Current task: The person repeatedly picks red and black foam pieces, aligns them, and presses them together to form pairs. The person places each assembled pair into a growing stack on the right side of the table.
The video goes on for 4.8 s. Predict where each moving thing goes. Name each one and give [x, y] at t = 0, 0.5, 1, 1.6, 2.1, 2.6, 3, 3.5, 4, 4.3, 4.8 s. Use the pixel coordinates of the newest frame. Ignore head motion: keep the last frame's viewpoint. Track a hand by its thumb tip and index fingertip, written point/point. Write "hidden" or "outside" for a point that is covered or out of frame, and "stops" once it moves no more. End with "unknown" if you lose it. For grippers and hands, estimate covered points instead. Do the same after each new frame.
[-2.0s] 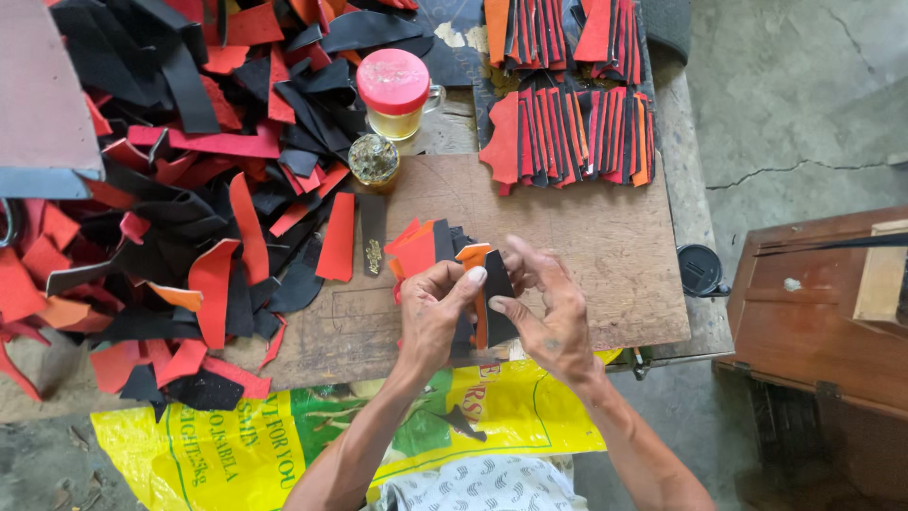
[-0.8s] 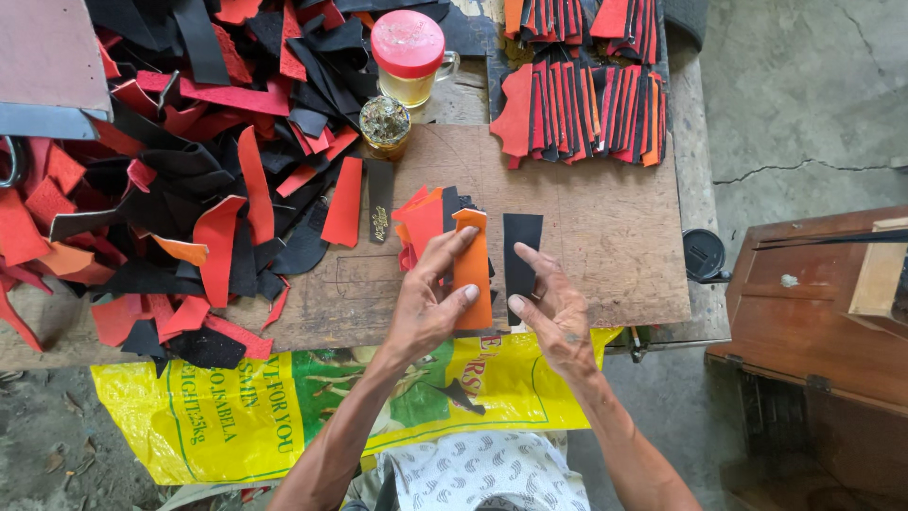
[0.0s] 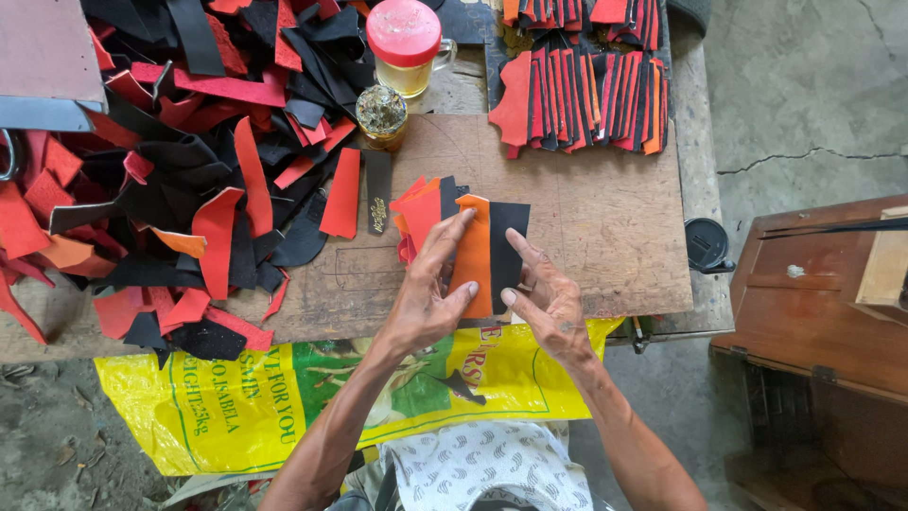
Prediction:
left hand: [471, 292]/[471, 212] [479, 290]/[485, 220] [488, 300]/[469, 209] [482, 296]/[465, 211] [487, 304]/[475, 222] [486, 307]/[475, 225] [483, 305]/[472, 228] [477, 301]/[471, 229] [474, 288]/[475, 232] [474, 287]/[472, 231] [482, 288]/[485, 242]
right hand: [505, 297]/[513, 235] [502, 298]/[512, 230] [502, 292]/[515, 222] [502, 293]/[511, 227] [497, 304]/[497, 241] [496, 306]/[497, 242] [496, 307]/[496, 245] [495, 305]/[498, 247] [495, 303]/[495, 254] [491, 302]/[491, 255] [501, 296]/[500, 257]

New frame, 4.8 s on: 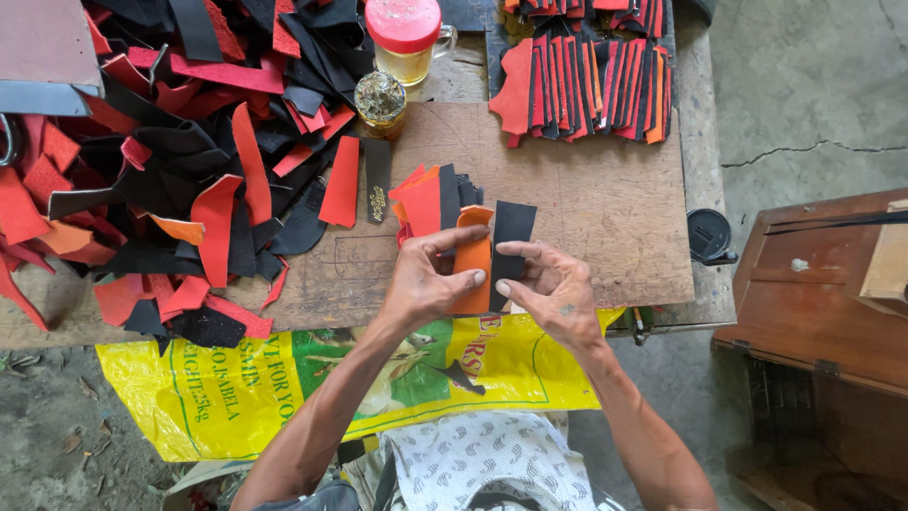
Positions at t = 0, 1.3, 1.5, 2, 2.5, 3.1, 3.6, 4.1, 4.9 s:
orange foam piece: [472, 260] [474, 266] [474, 266] [478, 272] [476, 274] [477, 280] [476, 282] [481, 287] [472, 305]
black tapered foam piece: [509, 257] [513, 266] [511, 267] [512, 273] [511, 274] [510, 280] [509, 282] [509, 288] [503, 303]
left hand: [481, 277]/[484, 231] [484, 275]/[483, 236] [484, 277]/[485, 238] [485, 276]/[488, 238] [485, 277]/[486, 239] [489, 274]/[490, 238] [487, 274]/[485, 238] [489, 270]/[492, 246] [486, 271]/[488, 249]
right hand: [501, 286]/[500, 246] [503, 283]/[504, 245] [502, 284]/[502, 246] [505, 280]/[503, 246] [503, 282]/[502, 249] [504, 276]/[505, 246] [503, 279]/[505, 251] [513, 269]/[516, 239] [504, 271]/[504, 253]

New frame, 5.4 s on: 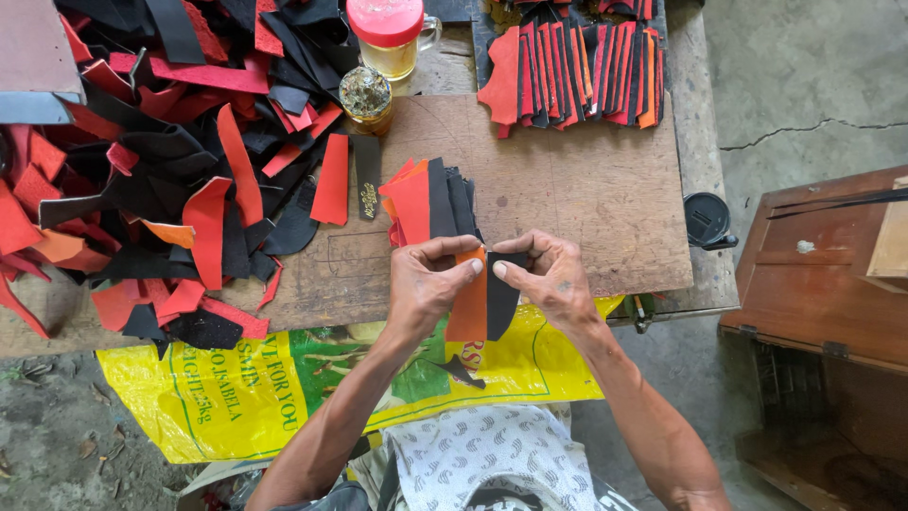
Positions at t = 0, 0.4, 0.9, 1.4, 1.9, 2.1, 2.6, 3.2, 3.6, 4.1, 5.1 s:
orange foam piece: [468, 298] [465, 303] [466, 303] [463, 305] [463, 305] [461, 305] [470, 298] [462, 286] [463, 289] [459, 273] [435, 270]
black tapered foam piece: [501, 297] [498, 301] [498, 302] [495, 302] [496, 302] [493, 302] [504, 298] [494, 283] [492, 282] [490, 257] [470, 250]
left hand: [479, 264]/[478, 243] [478, 263]/[477, 241] [475, 263]/[475, 243] [475, 264]/[474, 242] [475, 267]/[474, 245] [475, 270]/[476, 250] [478, 264]/[471, 238] [467, 244]/[453, 219] [477, 255]/[465, 226] [477, 245]/[458, 210] [464, 178]/[449, 123]
right hand: [498, 268]/[498, 251] [495, 267]/[495, 252] [496, 267]/[496, 253] [493, 268]/[493, 256] [493, 272]/[492, 260] [493, 275]/[492, 265] [502, 267]/[502, 235] [495, 269]/[479, 262] [486, 269]/[477, 258] [481, 275]/[472, 271] [515, 246]/[503, 226]

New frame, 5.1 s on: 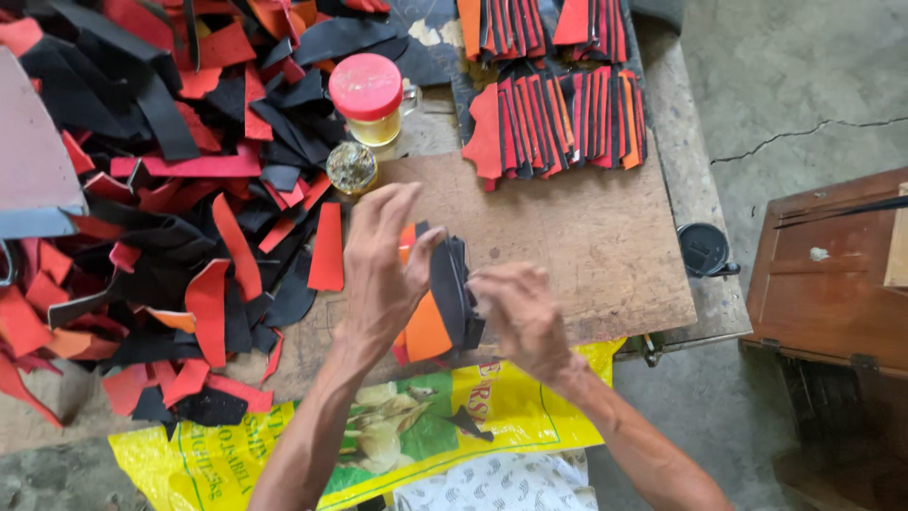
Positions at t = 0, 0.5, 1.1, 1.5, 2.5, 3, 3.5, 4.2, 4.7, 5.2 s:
red foam piece: [484, 136] [494, 125] [500, 139] [480, 250] [465, 324] [425, 304] [429, 289] [440, 281] stops
black foam piece with curved notch: hidden hidden hidden [506, 229] [471, 340] [519, 275] [478, 287] [485, 265] [489, 262] [486, 257]
left hand: [434, 238]/[413, 190] [505, 191]/[498, 167] [497, 140]/[488, 141] [460, 221]/[467, 176] [452, 306]/[446, 276] [428, 306]/[415, 270] [442, 302]/[436, 292] [438, 322]/[433, 266] [445, 322]/[438, 267] [376, 307]/[418, 258]
right hand: [492, 296]/[477, 280] [539, 167]/[522, 161] [524, 169]/[515, 155] [547, 177]/[534, 157] [493, 319]/[507, 306] [511, 307]/[508, 286] [477, 321]/[472, 291] [483, 301]/[479, 269] [484, 294]/[482, 265] [484, 288]/[478, 257]

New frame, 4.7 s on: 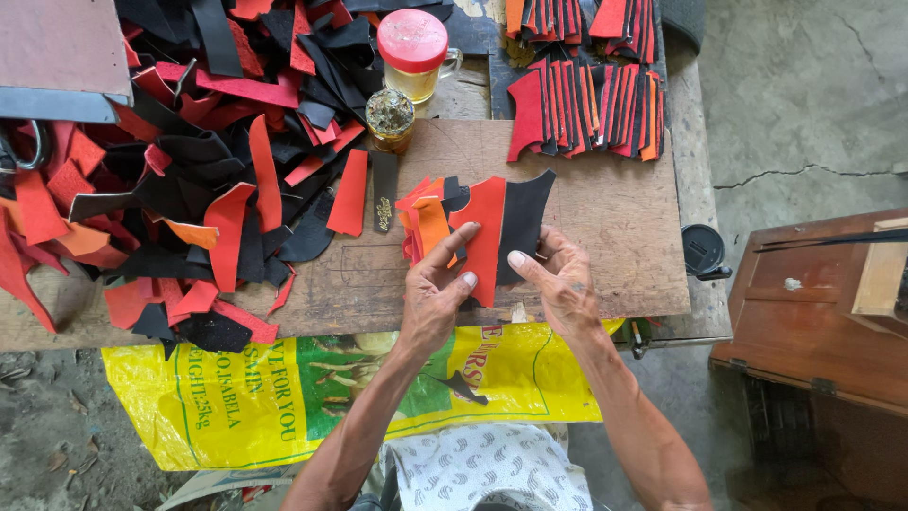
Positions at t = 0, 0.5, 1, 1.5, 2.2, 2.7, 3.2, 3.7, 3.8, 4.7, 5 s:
red foam piece: [484, 238] [481, 238] [480, 236] [477, 229] [478, 230] [474, 231] [468, 227] [471, 230] [471, 231] [475, 243] [475, 246]
left hand: [475, 278]/[474, 226] [418, 249]/[458, 213] [473, 276]/[468, 221] [462, 277]/[464, 214] [469, 277]/[465, 213] [471, 277]/[472, 216] [478, 272]/[469, 214] [478, 275]/[469, 217] [480, 276]/[469, 218] [486, 273]/[488, 222] [486, 274]/[488, 224]
right hand: [515, 258]/[513, 233] [516, 251]/[511, 223] [512, 253]/[510, 230] [507, 258]/[505, 229] [510, 256]/[505, 236] [500, 272]/[538, 205] [499, 278]/[506, 229] [498, 278]/[505, 231] [497, 278]/[505, 231] [506, 284]/[507, 239] [505, 285]/[505, 242]

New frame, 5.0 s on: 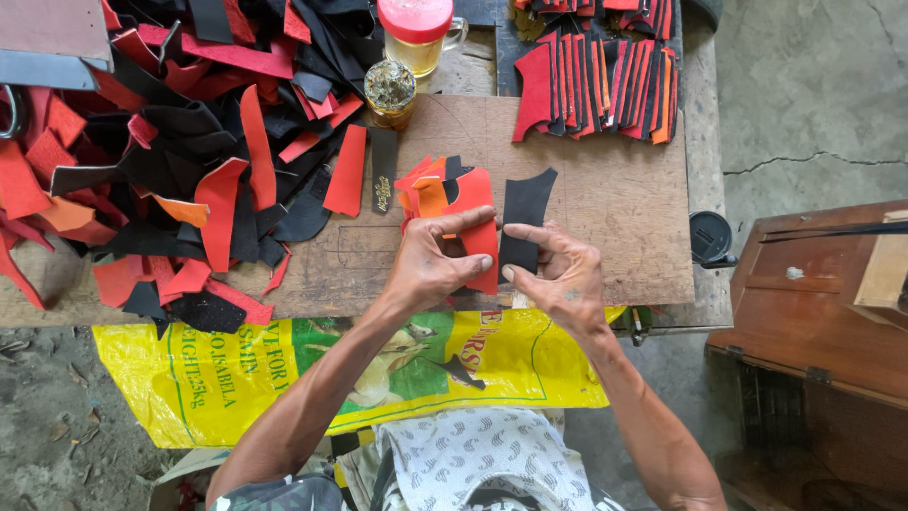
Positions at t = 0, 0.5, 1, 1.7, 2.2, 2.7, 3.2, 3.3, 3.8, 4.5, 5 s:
red foam piece: [478, 231] [484, 242] [484, 262] [479, 263] [483, 268] [480, 271] [483, 278] [483, 281] [477, 288] stops
black foam piece with curved notch: [524, 223] [526, 242] [521, 263] [519, 265] [522, 269] [520, 273] [521, 290] [519, 294] [512, 296] stops
left hand: [489, 262]/[492, 209] [496, 276]/[500, 227] [486, 272]/[504, 235] [494, 281]/[496, 234] [495, 265]/[498, 233] [496, 270]/[495, 237] [502, 285]/[501, 237] [500, 284]/[502, 239] [492, 267]/[491, 240] [491, 252]/[487, 231] [492, 253]/[487, 232]
right hand: [508, 273]/[509, 229] [518, 268]/[519, 233] [515, 280]/[515, 241] [510, 282]/[513, 241] [515, 274]/[516, 242] [510, 275]/[513, 244] [525, 262]/[520, 243] [525, 269]/[521, 251] [517, 267]/[521, 255] stops

